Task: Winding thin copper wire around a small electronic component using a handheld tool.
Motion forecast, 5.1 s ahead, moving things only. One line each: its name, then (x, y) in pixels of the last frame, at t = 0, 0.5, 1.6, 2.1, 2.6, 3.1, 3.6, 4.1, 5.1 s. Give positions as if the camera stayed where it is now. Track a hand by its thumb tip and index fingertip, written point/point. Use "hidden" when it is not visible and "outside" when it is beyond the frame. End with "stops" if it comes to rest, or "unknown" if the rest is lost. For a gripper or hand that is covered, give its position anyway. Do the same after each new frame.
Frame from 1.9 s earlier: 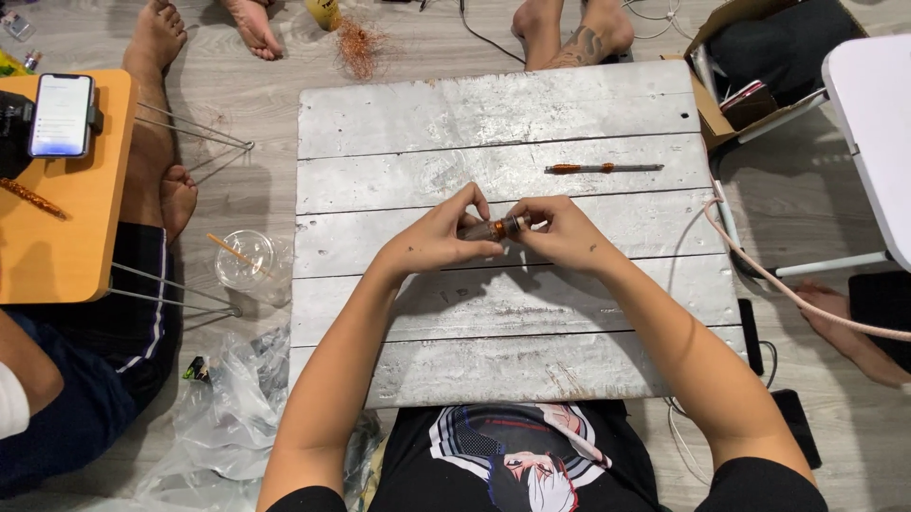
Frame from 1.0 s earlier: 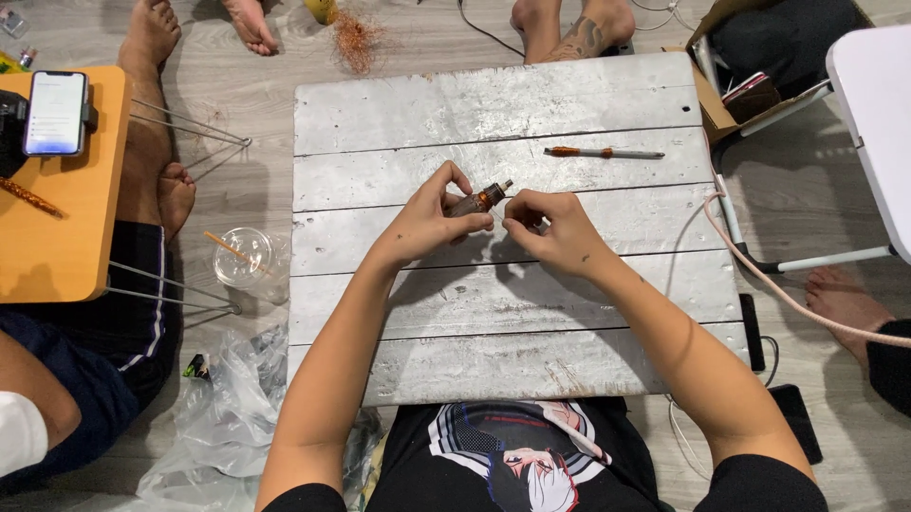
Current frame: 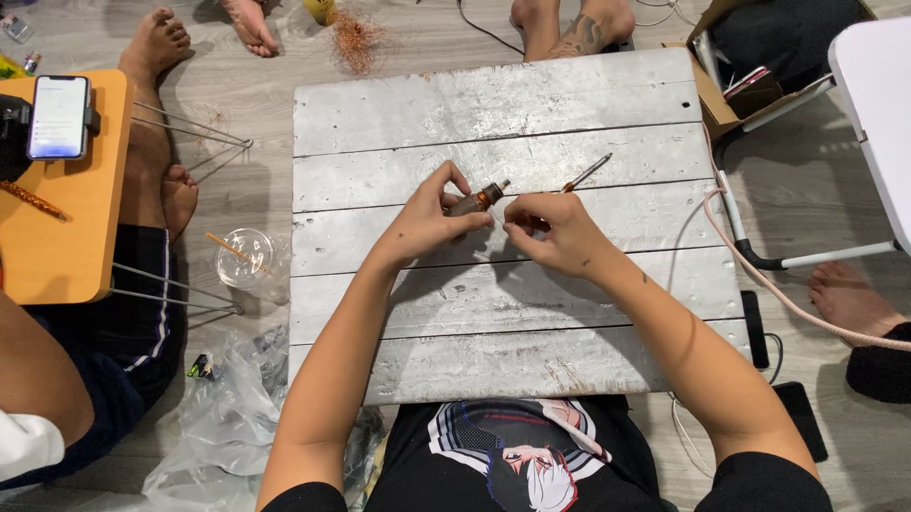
gray cylindrical component with copper windings: (475, 202) (490, 234) (480, 210) (490, 260) (479, 206) (482, 203) (473, 217) (477, 217) (476, 209)
thin gray rod wrapped with copper wire: (576, 181) (576, 181) (576, 181) (576, 181) (606, 225) (568, 210) (564, 217) (558, 224) (547, 218)
left hand: (489, 220)/(469, 191) (494, 253)/(488, 223) (491, 228)/(476, 200) (495, 278)/(489, 246) (494, 226)/(490, 205) (495, 209)/(501, 197) (480, 189)/(495, 192) (483, 192)/(501, 198) (481, 187)/(497, 190)
right hand: (510, 228)/(504, 224) (512, 222)/(510, 219) (509, 220)/(509, 220) (514, 218)/(515, 216) (508, 213)/(507, 218) (512, 198)/(517, 201) (513, 206)/(509, 201) (500, 205)/(495, 206) (503, 211)/(496, 209)

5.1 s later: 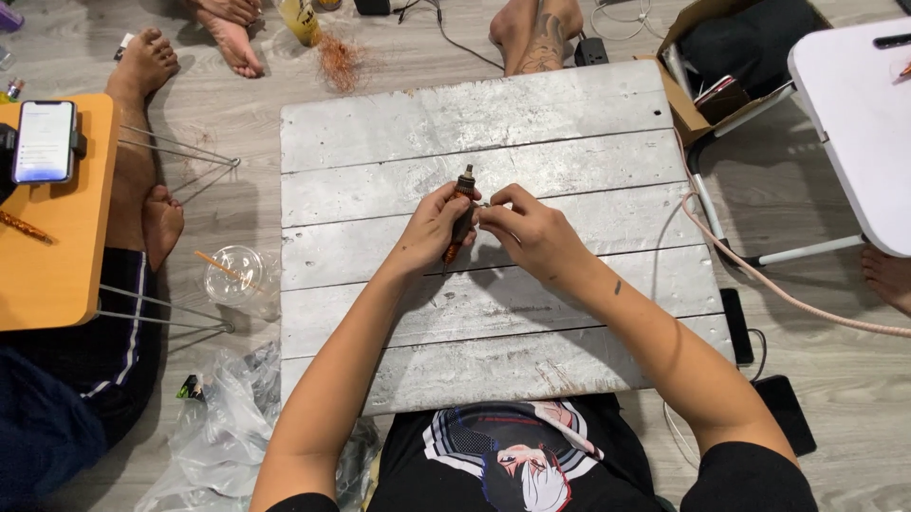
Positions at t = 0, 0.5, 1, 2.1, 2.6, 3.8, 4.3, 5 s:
gray cylindrical component with copper windings: (460, 218) (445, 212) (399, 188) (335, 176) (406, 195) (476, 251) (459, 214) (470, 248)
thin gray rod wrapped with copper wire: (524, 222) (524, 208) (541, 195) (608, 157) (592, 176) (558, 181) stops
left hand: (463, 196)/(479, 199) (446, 187)/(458, 191) (391, 164)/(405, 164) (320, 153)/(329, 149) (409, 171)/(417, 174) (482, 276)/(473, 242) (473, 233)/(459, 214) (474, 263)/(469, 242)
right hand: (486, 218)/(478, 216) (502, 205)/(491, 174) (516, 193)/(512, 183) (581, 159)/(577, 153) (563, 175)/(545, 166) (498, 225)/(493, 225) (494, 231)/(486, 229) (487, 218)/(485, 218)

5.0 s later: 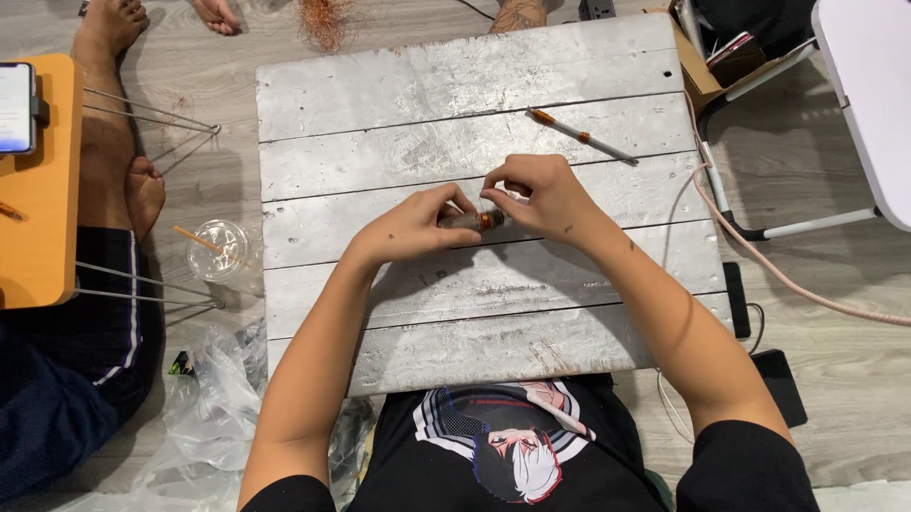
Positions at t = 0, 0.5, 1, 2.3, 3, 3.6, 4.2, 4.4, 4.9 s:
gray cylindrical component with copper windings: (471, 222) (451, 192) (460, 209) (459, 181) (483, 233) (449, 175) (442, 180) (467, 231) (442, 172)
left hand: (475, 238)/(469, 216) (456, 212)/(456, 187) (466, 225)/(461, 204) (467, 194)/(469, 180) (488, 243)/(486, 229) (467, 189)/(461, 171) (456, 201)/(448, 165) (473, 248)/(463, 204) (453, 189)/(432, 165)
right hand: (489, 190)/(486, 189) (487, 207)/(483, 202) (485, 208)/(485, 206) (485, 204)/(481, 197) (501, 199)/(495, 193) (487, 195)/(482, 193) (495, 191)/(487, 184) (492, 197)/(487, 195) (483, 213)/(482, 208)

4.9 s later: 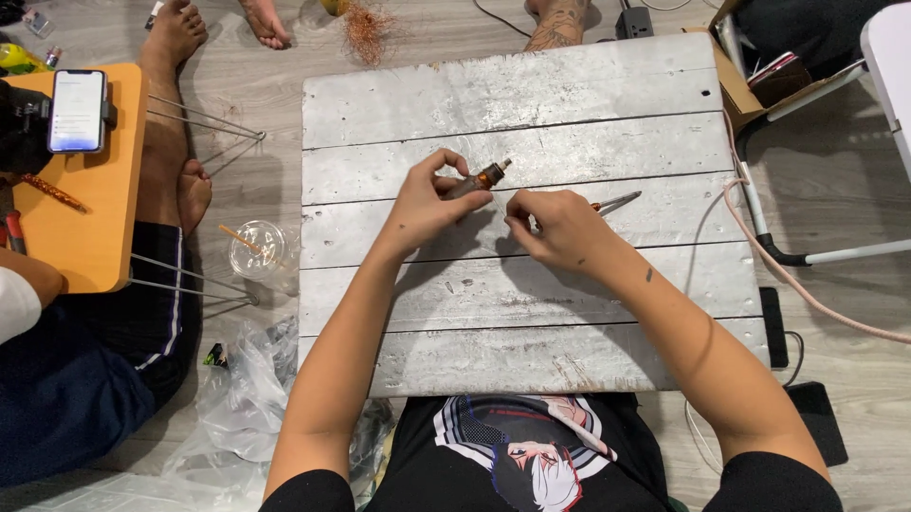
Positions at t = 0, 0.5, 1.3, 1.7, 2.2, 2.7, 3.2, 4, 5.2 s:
gray cylindrical component with copper windings: (475, 183) (496, 245) (497, 253) (485, 193) (493, 210) (493, 222) (474, 179) (495, 242) (497, 244)
left hand: (486, 200)/(465, 176) (506, 266)/(495, 237) (501, 270)/(498, 241) (499, 205)/(482, 189) (501, 221)/(492, 202) (510, 239)/(493, 218) (488, 196)/(468, 175) (500, 263)/(496, 230) (503, 259)/(499, 235)
right hand: (514, 224)/(513, 219) (515, 211)/(515, 209) (524, 207)/(522, 205) (518, 209)/(520, 205) (530, 209)/(525, 210) (523, 231)/(523, 225) (519, 205)/(513, 193) (526, 205)/(529, 208) (521, 201)/(518, 197)

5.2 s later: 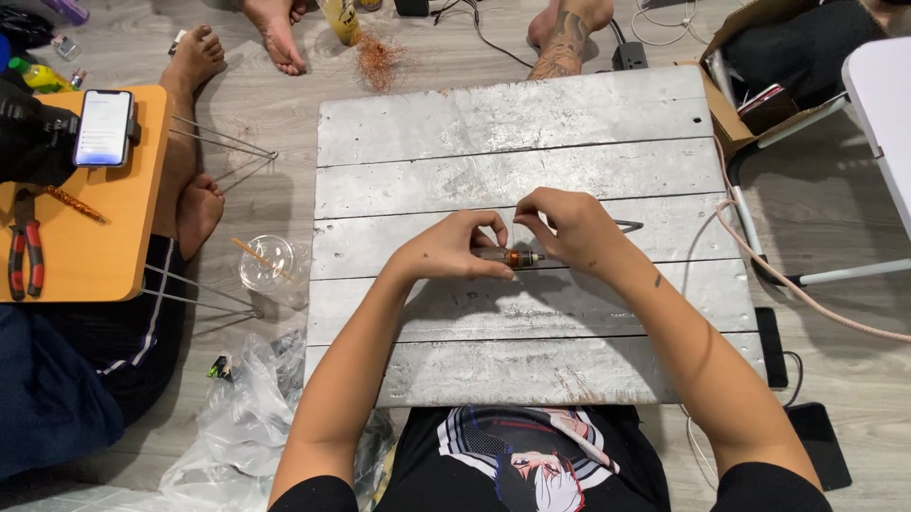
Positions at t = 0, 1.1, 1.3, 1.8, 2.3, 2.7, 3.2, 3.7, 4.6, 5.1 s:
gray cylindrical component with copper windings: (500, 257) (512, 260) (497, 225) (489, 202) (502, 261) (512, 260) (461, 197) (342, 167) (289, 169) (412, 171)
left hand: (506, 272)/(502, 249) (516, 278)/(511, 253) (512, 242)/(506, 228) (501, 211)/(500, 205) (505, 274)/(508, 270) (522, 276)/(515, 268) (482, 207)/(479, 194) (336, 138)/(346, 136) (293, 138)/(305, 132) (419, 165)/(424, 159)
right hand: (523, 216)/(521, 213) (532, 229)/(527, 226) (527, 233)/(526, 233) (518, 244)/(515, 238) (533, 229)/(525, 224) (537, 218)/(527, 216) (563, 203)/(553, 193) (604, 177)/(595, 166) (606, 167)/(601, 155) (556, 179)/(551, 165)

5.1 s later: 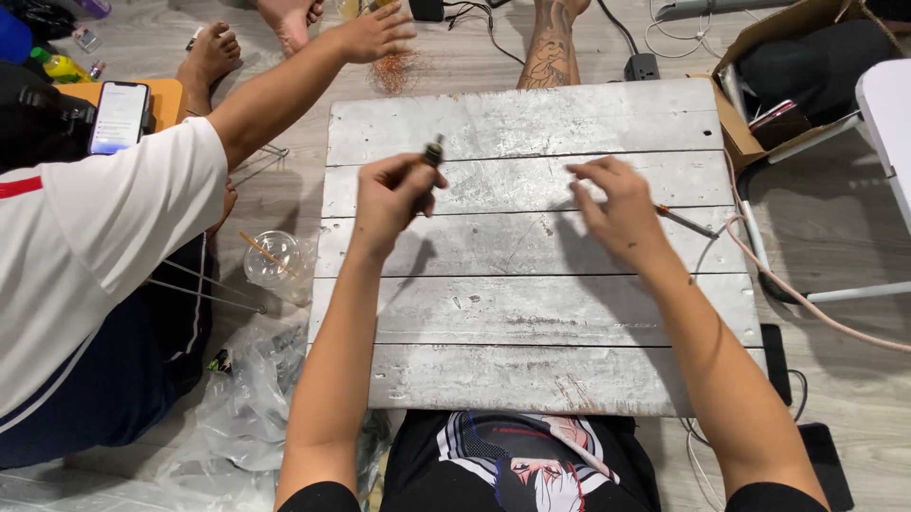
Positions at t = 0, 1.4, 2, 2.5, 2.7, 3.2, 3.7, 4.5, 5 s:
gray cylindrical component with copper windings: (426, 175) (484, 223) (498, 263) (482, 217) (490, 235) (485, 224) (494, 262) (491, 234) (490, 229)
left hand: (433, 169)/(438, 163) (492, 237)/(483, 219) (498, 274)/(499, 258) (486, 232)/(480, 214) (491, 250)/(492, 229) (493, 236)/(483, 222) (495, 276)/(496, 258) (493, 252)/(491, 232) (501, 244)/(490, 227)
right hand: (570, 186)/(565, 172) (511, 240)/(511, 241) (516, 229)/(518, 226) (512, 250)/(509, 249) (515, 242)/(510, 237) (510, 251)/(507, 247) (518, 231)/(518, 228) (524, 241)/(518, 237) (514, 244)/(513, 239)

